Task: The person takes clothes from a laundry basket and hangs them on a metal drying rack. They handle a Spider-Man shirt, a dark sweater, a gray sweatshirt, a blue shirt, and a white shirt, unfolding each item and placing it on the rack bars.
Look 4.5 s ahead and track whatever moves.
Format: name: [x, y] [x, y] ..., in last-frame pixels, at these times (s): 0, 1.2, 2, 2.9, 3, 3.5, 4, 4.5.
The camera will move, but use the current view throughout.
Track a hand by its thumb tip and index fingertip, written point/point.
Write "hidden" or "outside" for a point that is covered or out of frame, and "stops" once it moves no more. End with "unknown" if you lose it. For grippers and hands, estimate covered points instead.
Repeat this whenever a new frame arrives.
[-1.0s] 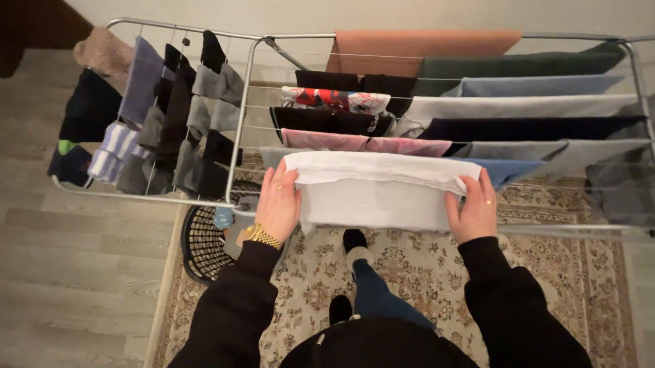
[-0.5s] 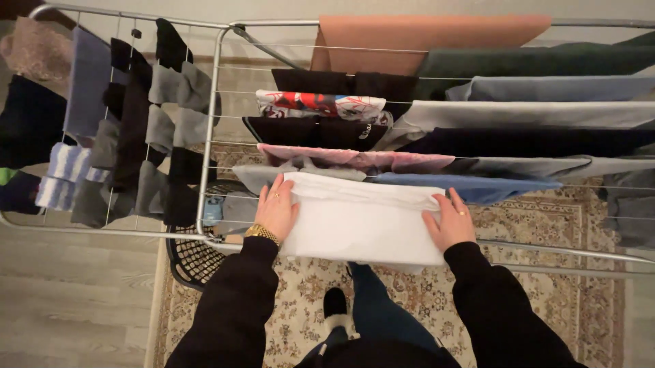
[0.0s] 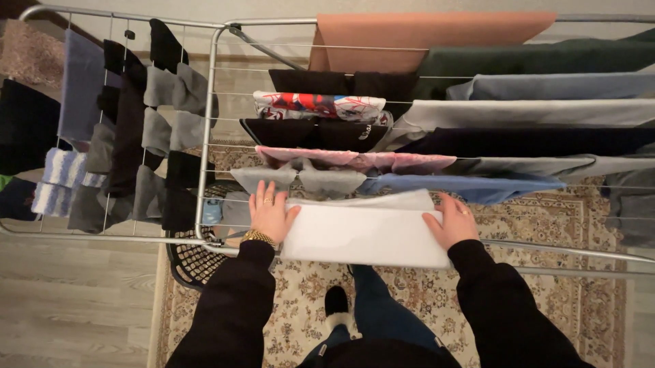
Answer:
white T-shirt: [364, 231] [368, 229] [365, 251] [364, 307] [367, 317] [370, 257] [368, 260] [360, 279]
left hand: [298, 208]/[286, 195] [289, 276]/[273, 258] [306, 304]/[297, 285] outside/[295, 357] outside/[291, 363] [257, 280]/[267, 245] [282, 283]/[286, 255] [279, 308]/[277, 292]
right hand: [425, 214]/[442, 195] [439, 274]/[455, 261] [420, 289]/[428, 275] [444, 339]/[435, 323] [466, 335]/[449, 305] [497, 266]/[486, 215] [473, 246]/[456, 241] [447, 310]/[431, 299]

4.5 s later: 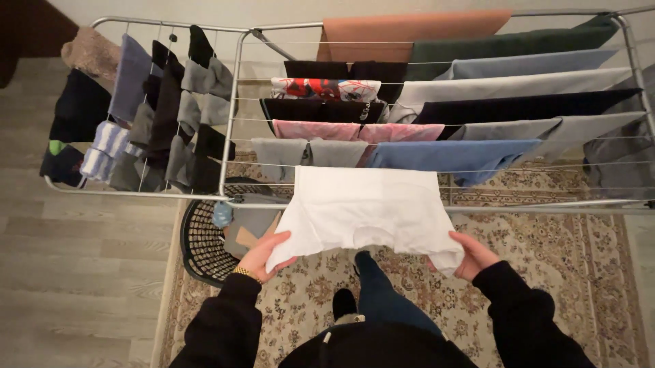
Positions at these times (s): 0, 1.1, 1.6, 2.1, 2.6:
white T-shirt: [365, 213] [369, 174] [364, 174] stops
left hand: [294, 232]/[292, 228] [291, 165]/[282, 164] [280, 149]/[282, 166] [281, 147]/[283, 163] [283, 163]/[269, 171]
right hand: [444, 228]/[431, 230] [462, 156]/[449, 162] [466, 148]/[445, 170] [454, 160]/[445, 174] [455, 156]/[446, 163]

